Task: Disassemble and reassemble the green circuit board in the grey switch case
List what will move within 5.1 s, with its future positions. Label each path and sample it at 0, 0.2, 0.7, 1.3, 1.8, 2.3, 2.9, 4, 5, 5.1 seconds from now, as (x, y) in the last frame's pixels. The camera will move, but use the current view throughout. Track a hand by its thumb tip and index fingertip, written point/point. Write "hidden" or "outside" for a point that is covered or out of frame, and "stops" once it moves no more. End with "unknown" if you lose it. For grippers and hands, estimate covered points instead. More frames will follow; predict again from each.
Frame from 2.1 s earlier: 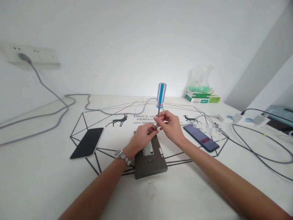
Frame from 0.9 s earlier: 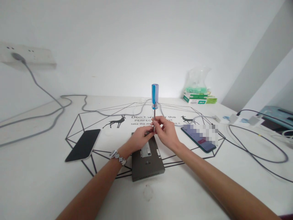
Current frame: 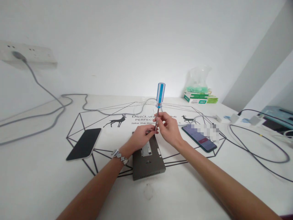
blue-handled screwdriver: (159, 101) (162, 102) (160, 101) (161, 101) (166, 100) (183, 123) (184, 133) (186, 130) stops
grey switch case base with green circuit board: (148, 156) (148, 156) (148, 156) (148, 156) (148, 156) (150, 154) (154, 153) stops
left hand: (156, 132)/(158, 134) (157, 131)/(157, 133) (157, 132)/(159, 133) (159, 132)/(158, 132) (153, 129)/(157, 131) (143, 123)/(148, 126) (152, 140)/(150, 135) (151, 138)/(152, 138) stops
right hand: (157, 118)/(154, 117) (155, 118)/(155, 118) (157, 117)/(155, 115) (157, 117)/(156, 117) (159, 116)/(157, 113) (168, 126)/(173, 127) (170, 132)/(174, 132) (172, 130)/(177, 131) stops

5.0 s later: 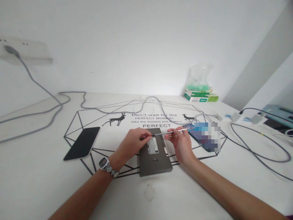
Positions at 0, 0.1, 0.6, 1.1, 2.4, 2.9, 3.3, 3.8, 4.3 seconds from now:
blue-handled screwdriver: (188, 129) (188, 129) (188, 127) (170, 127) (186, 168) stops
grey switch case base with green circuit board: (154, 152) (154, 152) (154, 152) (154, 152) (151, 139) (155, 138) (139, 142) (141, 140) (156, 151)
grey metal switch cover: hidden hidden hidden hidden hidden hidden (155, 139) (160, 139) (187, 121)
left hand: (150, 138)/(152, 137) (151, 138)/(153, 137) (140, 129)/(139, 133) (136, 135)/(130, 143) (123, 123)/(130, 110) (134, 118)/(138, 117) (148, 125)/(153, 123) (153, 128)/(149, 123) (154, 139)/(150, 132)
right hand: (173, 130)/(179, 130) (173, 130)/(178, 130) (173, 130)/(178, 130) (172, 135)/(172, 135) (160, 139)/(162, 132) (165, 142)/(167, 131) (164, 139)/(161, 131) (164, 136)/(161, 135) (193, 116)/(185, 115)

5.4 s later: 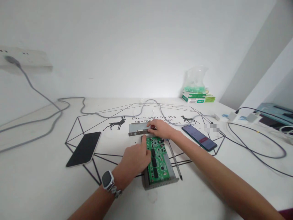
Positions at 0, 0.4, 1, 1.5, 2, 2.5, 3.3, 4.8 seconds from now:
blue-handled screwdriver: (173, 154) (168, 142) (160, 110) (156, 102) (151, 107) (152, 107) (147, 107) (149, 107)
left hand: (146, 150)/(144, 138) (147, 148)/(144, 135) (154, 135)/(154, 134) (148, 131)/(152, 131) (149, 134)/(151, 134) (149, 134)/(151, 133) (148, 135)/(149, 134) (150, 132)/(152, 131)
right hand: (150, 131)/(149, 128) (168, 145)/(172, 147) (162, 118)/(164, 122) (147, 113)/(150, 113) (145, 118)/(146, 117) (146, 118)/(146, 117) (145, 114)/(152, 117) (146, 115)/(154, 117)

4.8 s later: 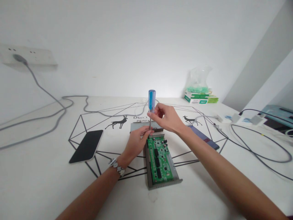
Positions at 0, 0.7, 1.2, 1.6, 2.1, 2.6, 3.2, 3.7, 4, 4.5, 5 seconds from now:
right hand: (148, 114)/(156, 117) (146, 112)/(156, 118) (147, 114)/(152, 119) (146, 118)/(151, 117) (148, 117)/(150, 121) (149, 117)/(148, 121) (151, 120)/(152, 122) (150, 119)/(148, 122) (147, 120)/(148, 123) (150, 120)/(151, 123) (149, 120)/(148, 122)

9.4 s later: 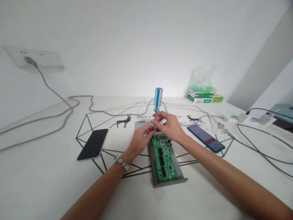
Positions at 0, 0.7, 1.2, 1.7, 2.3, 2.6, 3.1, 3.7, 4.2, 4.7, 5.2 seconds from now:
blue-handled screwdriver: (157, 105) (158, 105) (157, 105) (186, 121) (189, 128) (190, 130) (190, 129) (190, 131) (190, 129) (191, 127) (198, 121)
left hand: (156, 131)/(157, 130) (155, 132)/(155, 131) (147, 131)/(147, 133) (152, 143)/(151, 144) (154, 141)/(153, 142) (155, 140)/(155, 142) (154, 137)/(154, 138) (150, 129)/(149, 129) (140, 138)/(141, 139) (144, 134)/(145, 135) (162, 134)/(160, 136)
right hand: (153, 121)/(153, 119) (153, 124)/(155, 124) (153, 126)/(154, 130) (166, 131)/(171, 130) (169, 133)/(175, 132) (170, 133)/(175, 132) (171, 132)/(176, 132) (171, 128)/(172, 130) (170, 129)/(172, 131) (172, 129)/(175, 130) (176, 127)/(180, 126)

